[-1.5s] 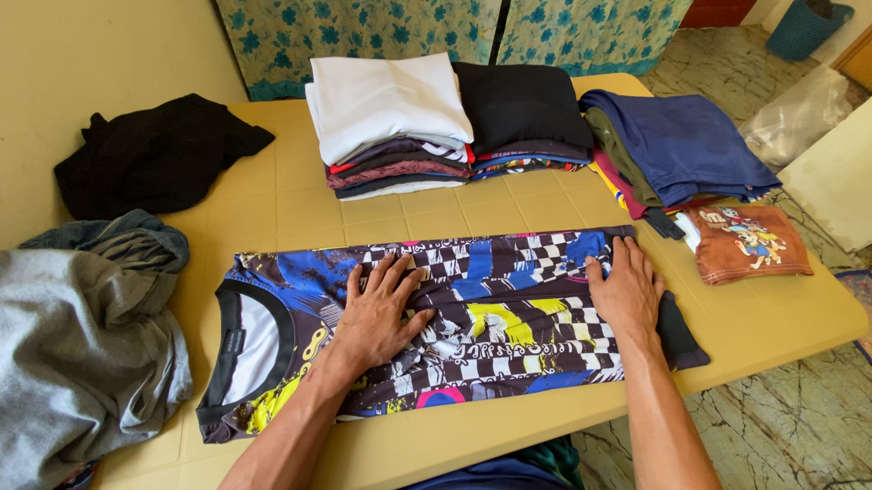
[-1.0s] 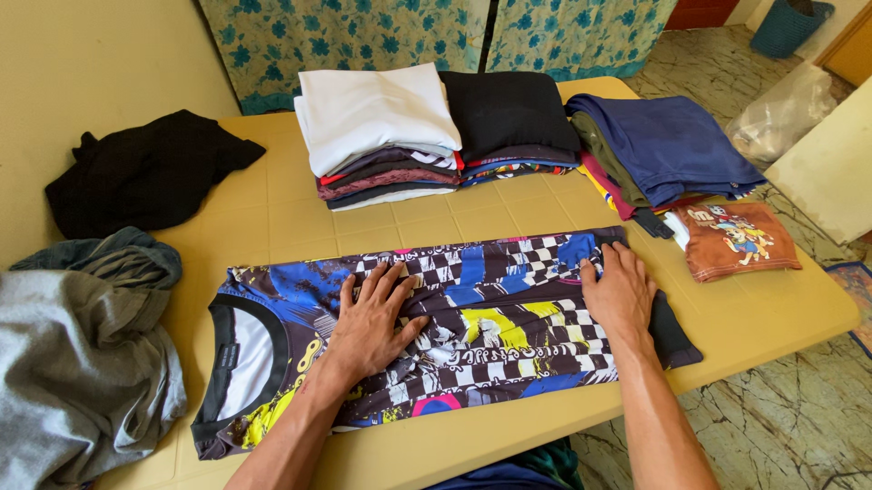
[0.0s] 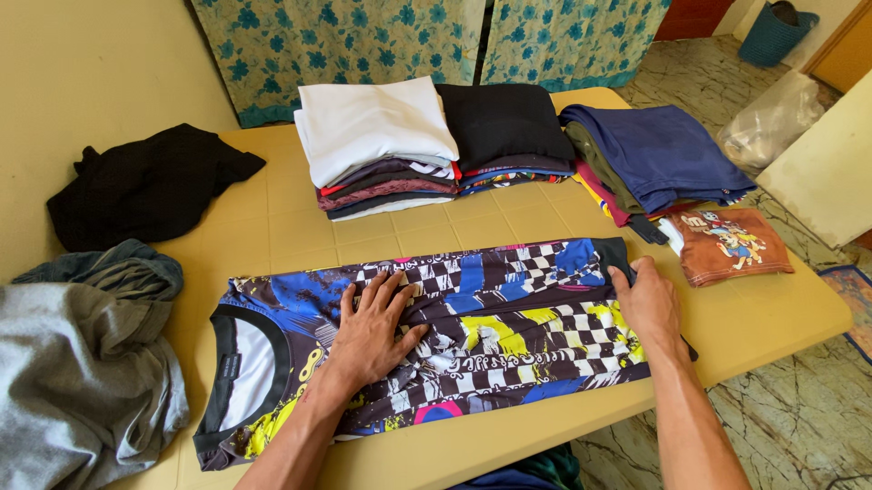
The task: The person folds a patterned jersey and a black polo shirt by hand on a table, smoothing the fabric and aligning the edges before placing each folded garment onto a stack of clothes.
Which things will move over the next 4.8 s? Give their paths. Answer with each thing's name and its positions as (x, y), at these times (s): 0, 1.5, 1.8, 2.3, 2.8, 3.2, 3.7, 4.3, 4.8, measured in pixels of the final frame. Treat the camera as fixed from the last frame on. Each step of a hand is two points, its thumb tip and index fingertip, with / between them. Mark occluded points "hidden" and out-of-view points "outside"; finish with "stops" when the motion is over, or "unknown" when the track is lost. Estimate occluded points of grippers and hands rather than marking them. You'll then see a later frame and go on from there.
colorful patterned jersey: (443, 347) (372, 354) (376, 357) (371, 363) (373, 360) (376, 356) (376, 353) stops
left hand: (424, 328)/(411, 286) (393, 316)/(391, 286) (389, 311)/(385, 274) (403, 325)/(410, 293) (408, 330)/(397, 326) (422, 348)/(415, 316) (434, 379)/(419, 296) (454, 375)/(451, 336) (448, 388)/(446, 352)
right hand: (613, 271)/(636, 270) (420, 294)/(432, 276) (425, 315)/(429, 299) (432, 300)/(423, 289) (438, 312)/(438, 300) (456, 323)/(465, 281) (450, 339)/(459, 290) (462, 291)/(473, 253) (482, 345)/(490, 292)

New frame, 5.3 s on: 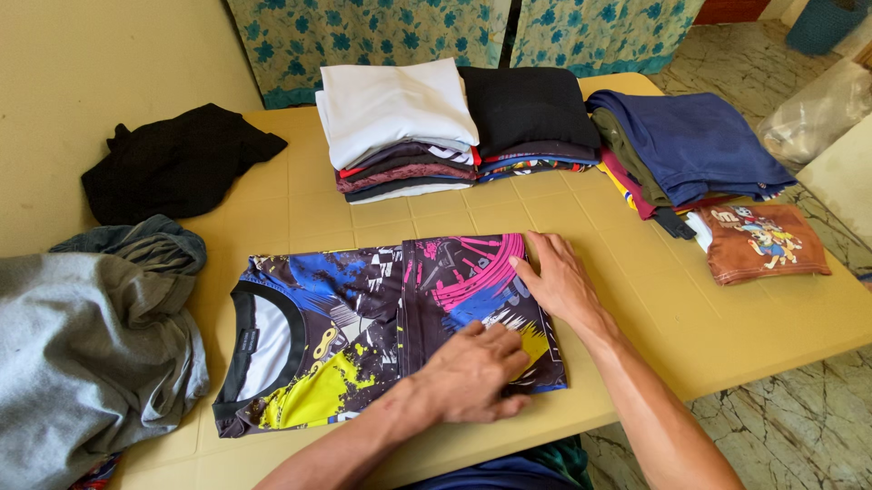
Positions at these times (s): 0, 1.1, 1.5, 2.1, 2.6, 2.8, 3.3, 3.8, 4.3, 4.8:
colorful patterned jersey: (395, 331) (375, 327) (366, 331) (397, 332) (389, 324) (376, 320) (385, 317) (381, 308) (368, 312) (368, 313)
left hand: (522, 404)/(511, 368) (459, 281)/(462, 286) (411, 300)/(426, 298) (353, 310)/(377, 286) (319, 322)/(316, 306) (286, 317)/(286, 304) (300, 283)/(303, 276) (289, 290)/(295, 276) (361, 317)/(328, 278) (360, 318)/(328, 279)
right hand: (514, 261)/(532, 232) (533, 275)/(504, 243) (515, 276)/(512, 256) (531, 306)/(514, 278) (438, 243)/(429, 230) (402, 236)/(399, 227) (425, 247)/(424, 243) (423, 240)/(415, 232) (376, 290)/(383, 250) (377, 278)/(384, 236)

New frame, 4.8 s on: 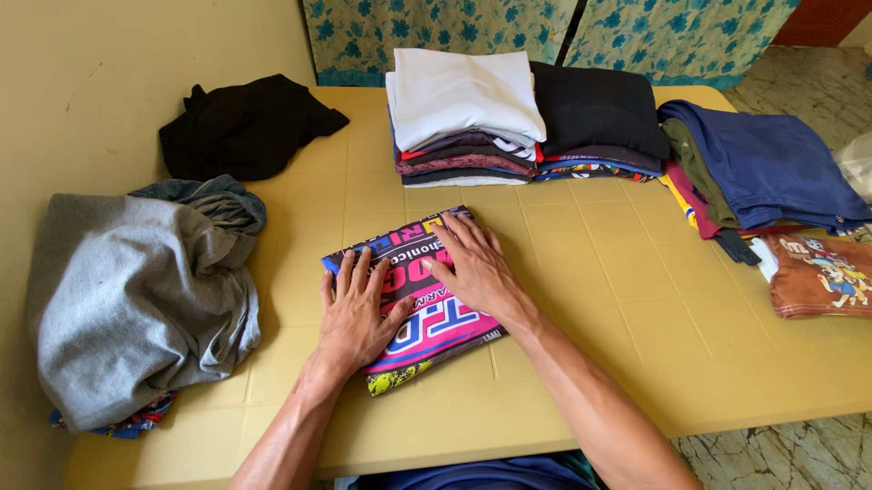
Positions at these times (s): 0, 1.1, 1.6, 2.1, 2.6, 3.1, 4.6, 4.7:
colorful patterned jersey: (417, 297) (421, 297) (421, 298) (426, 300) (428, 303) (421, 256) (449, 92) (448, 89)
left hand: (410, 300)/(382, 258) (412, 301)/(381, 259) (363, 288)/(332, 298) (368, 288)/(352, 296) (380, 301)/(332, 276) (365, 254)/(357, 257) (401, 86)/(387, 62) (421, 104)/(417, 85)
right hand: (430, 263)/(440, 224) (453, 247)/(456, 226) (473, 266)/(492, 254) (470, 269)/(488, 258) (472, 264)/(482, 249) (470, 233)/(475, 207) (497, 66)/(519, 40) (473, 83)/(486, 57)

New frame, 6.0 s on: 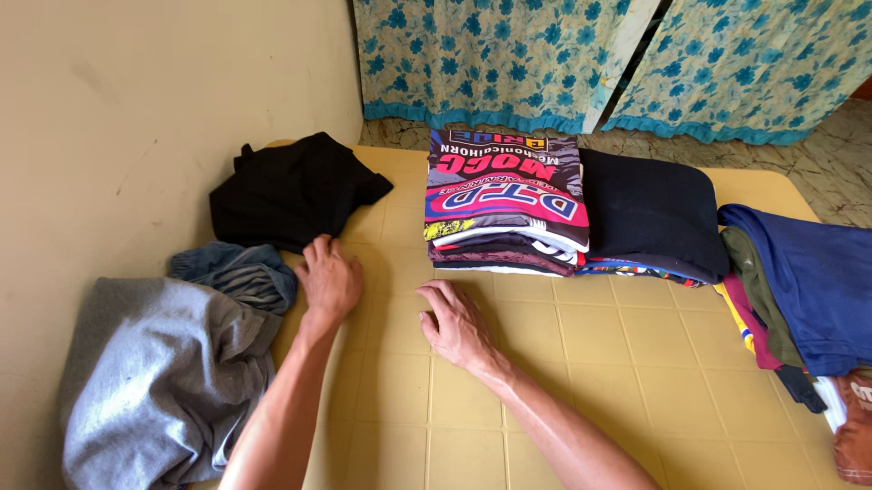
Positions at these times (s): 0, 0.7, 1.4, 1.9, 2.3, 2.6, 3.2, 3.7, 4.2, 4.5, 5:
black polo shirt: (293, 193) (375, 269) (423, 335) (451, 386) (469, 410) (468, 396) (455, 402) (462, 405) (442, 371) (408, 348) (482, 392)
left hand: (352, 264)/(336, 243) (423, 336)/(436, 320) (380, 363)/(375, 335) (433, 379)/(445, 356) (431, 470)/(440, 385) (403, 377)/(416, 365) (330, 349)/(330, 343) outside/(427, 391) (344, 360)/(369, 348) (274, 343)/(307, 326) (327, 372)/(359, 348)
right hand: (423, 316)/(423, 292) (427, 321)/(429, 300) (511, 336)/(485, 329) (486, 385)/(488, 346) (562, 341)/(529, 343) (565, 365)/(566, 312) (603, 366)/(607, 329) (568, 401)/(610, 319) (544, 386)/(563, 326) (507, 385)/(518, 348) (680, 361)/(629, 342)

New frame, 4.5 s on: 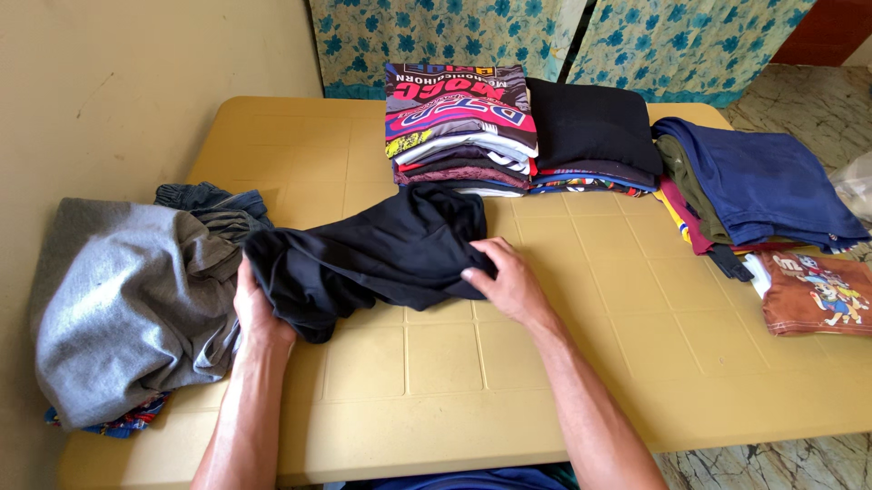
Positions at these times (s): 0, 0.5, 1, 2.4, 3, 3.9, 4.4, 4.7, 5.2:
black polo shirt: (375, 259) (442, 277) (407, 266) (439, 314) (444, 296) (443, 294) (462, 300) (472, 302) (484, 297)
left hand: (246, 254)/(277, 241) (296, 258)/(326, 245) (284, 251)/(284, 247) (384, 364)/(375, 338) (361, 269)/(345, 235) (381, 298)/(361, 249) (354, 275)/(341, 278) (338, 263)/(327, 262) (335, 260)/(322, 232)
right hand: (465, 273)/(473, 242) (605, 222)/(565, 220) (538, 255)/(533, 223) (566, 382)/(559, 343) (552, 272)/(573, 240) (471, 257)/(487, 223) (515, 252)/(535, 223) (536, 255)/(559, 230) (482, 275)/(486, 253)

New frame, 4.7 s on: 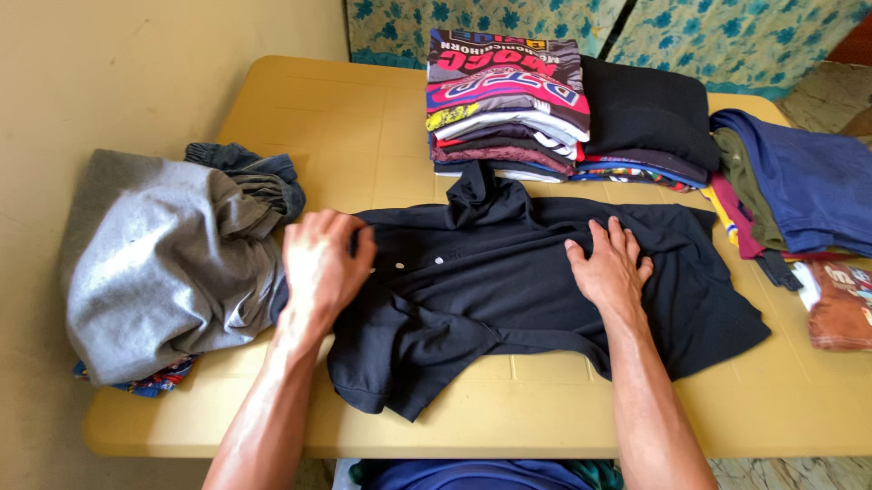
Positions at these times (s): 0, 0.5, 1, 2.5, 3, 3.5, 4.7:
left hand: (370, 232)/(358, 230) (363, 229)/(351, 199) (367, 235)/(355, 227) (336, 231)/(329, 219) (335, 237)/(326, 225) (340, 240)/(332, 226) (346, 226)/(331, 218)
right hand: (569, 243)/(596, 220) (515, 259)/(521, 237) (477, 274)/(482, 248) (323, 349)/(329, 314) (324, 332)/(335, 326) (327, 326)/(328, 312) (398, 294)/(396, 279)

